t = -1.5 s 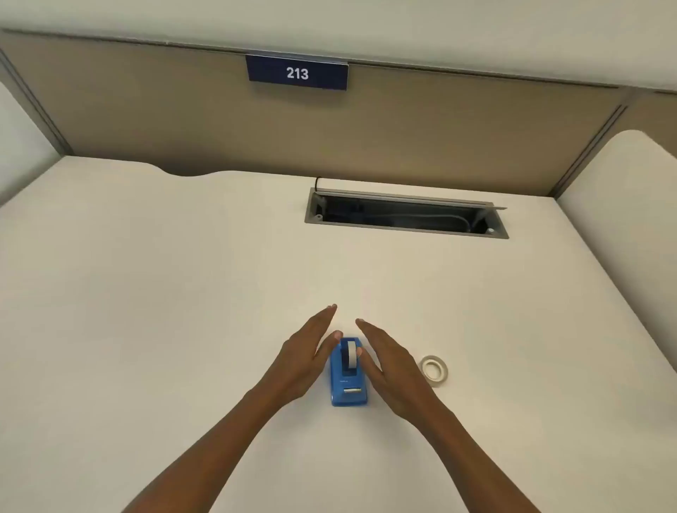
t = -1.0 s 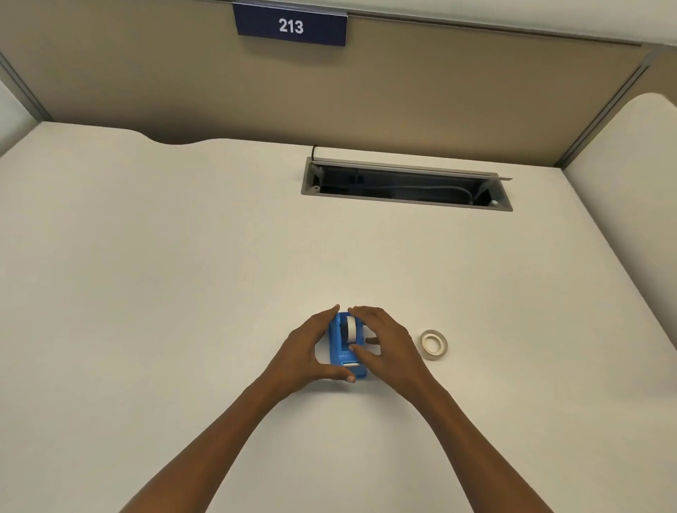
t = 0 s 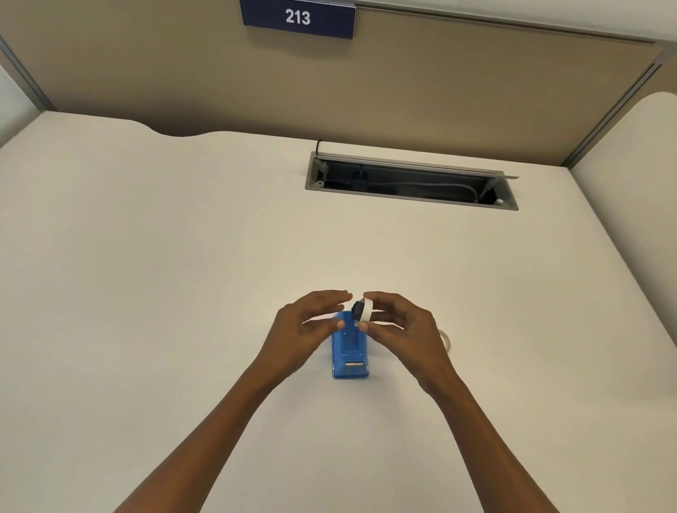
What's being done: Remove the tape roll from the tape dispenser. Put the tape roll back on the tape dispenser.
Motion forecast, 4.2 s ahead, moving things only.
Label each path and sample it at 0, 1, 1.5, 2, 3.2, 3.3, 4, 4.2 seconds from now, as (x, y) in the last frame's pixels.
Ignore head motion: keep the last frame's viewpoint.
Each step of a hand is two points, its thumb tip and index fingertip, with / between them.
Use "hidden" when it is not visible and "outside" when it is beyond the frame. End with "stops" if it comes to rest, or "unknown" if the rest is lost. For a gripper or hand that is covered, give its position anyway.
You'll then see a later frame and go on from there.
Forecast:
small white tape roll: (366, 310) (363, 311) (366, 278) (361, 267) stops
larger beige tape roll: (442, 342) (442, 342) (442, 342) (442, 342) (408, 336) (397, 335) (364, 331) (360, 341)
black tape spindle: (358, 310) (346, 306) (339, 304) (333, 305) (350, 326) (355, 327) (357, 330) (352, 340)
left hand: (345, 321)/(353, 295) (357, 312)/(363, 300) (333, 301)/(337, 295) (328, 305)/(331, 297) (348, 330)/(349, 313) (353, 333)/(353, 315) (357, 337)/(357, 319) (353, 348)/(355, 330)
right hand: (361, 324)/(365, 295) (361, 324)/(360, 298) (359, 290)/(371, 265) (354, 280)/(365, 258) (403, 341)/(401, 320) (394, 340)/(393, 317) (361, 347)/(360, 308) (360, 359)/(358, 320)

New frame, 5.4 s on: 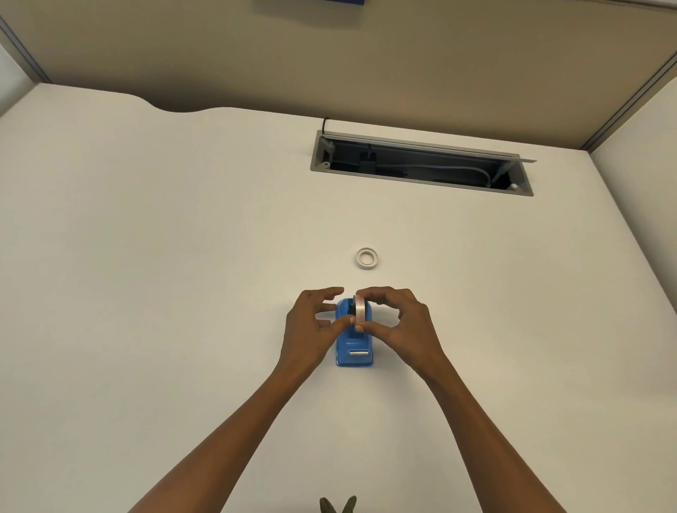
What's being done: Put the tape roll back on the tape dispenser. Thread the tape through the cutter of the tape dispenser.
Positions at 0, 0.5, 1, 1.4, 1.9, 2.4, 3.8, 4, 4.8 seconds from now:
left hand: (353, 312)/(343, 286) (348, 315)/(340, 291) (361, 331)/(358, 298) (361, 323)/(357, 295) (361, 326)/(358, 296) (360, 325)/(355, 288) (362, 325)/(355, 289) (361, 325)/(358, 297) (361, 329)/(358, 297)
right hand: (355, 323)/(358, 292) (354, 320)/(357, 294) (357, 317)/(361, 283) (372, 318)/(362, 306) (356, 319)/(356, 297) (359, 311)/(360, 300) (361, 320)/(358, 295) (361, 320)/(359, 297) (357, 316)/(359, 299)

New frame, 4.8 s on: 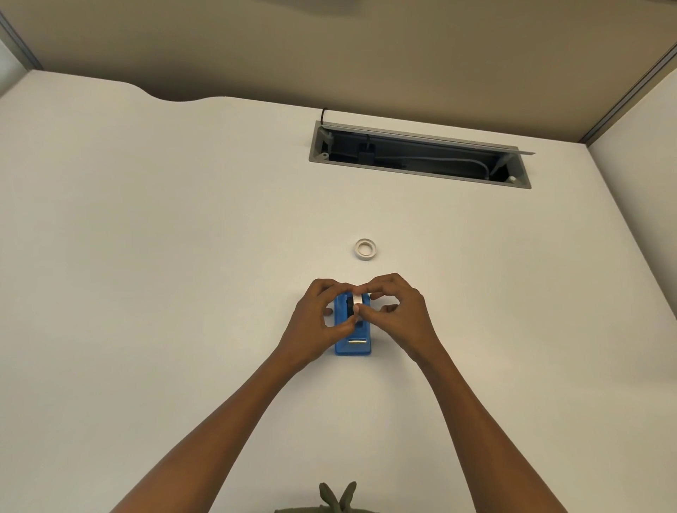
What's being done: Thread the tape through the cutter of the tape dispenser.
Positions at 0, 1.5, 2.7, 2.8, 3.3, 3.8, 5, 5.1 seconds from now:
left hand: (360, 318)/(356, 287) (356, 314)/(355, 275) (355, 314)/(352, 285) (357, 315)/(352, 286) (360, 314)/(355, 286) (361, 315)/(356, 289) (366, 320)/(355, 272) (370, 331)/(355, 272)
right hand: (355, 305)/(358, 289) (373, 304)/(356, 288) (356, 298)/(356, 288) (356, 296)/(356, 287) (355, 302)/(358, 283) (352, 296)/(355, 294) (361, 294)/(360, 294) (363, 293)/(362, 293)

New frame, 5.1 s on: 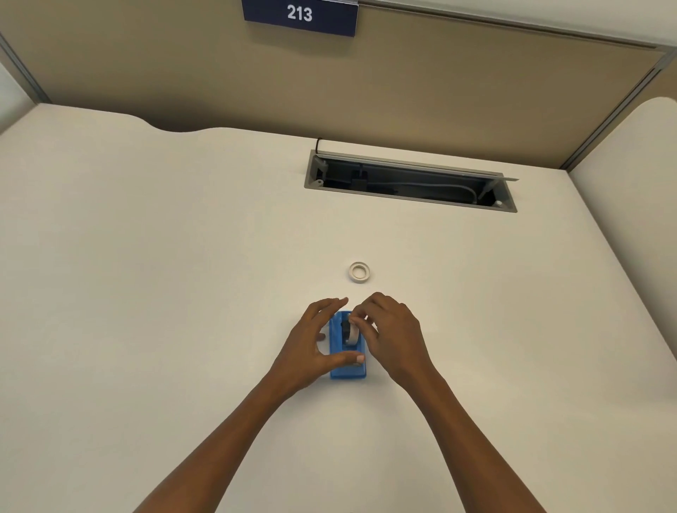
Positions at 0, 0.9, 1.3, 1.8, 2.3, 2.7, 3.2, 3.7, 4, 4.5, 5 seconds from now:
left hand: (365, 354)/(349, 296) (361, 377)/(351, 309) (361, 376)/(351, 305) (359, 375)/(347, 309) (358, 374)/(346, 309) stops
right hand: (357, 316)/(356, 316) (364, 330)/(359, 332) (361, 334)/(361, 332) (357, 336)/(360, 338) (359, 336)/(363, 337) (358, 338)/(363, 338) (360, 341)/(364, 341) (359, 348)/(365, 346) (358, 354)/(365, 350) (357, 364)/(363, 359) (357, 363)/(359, 359)

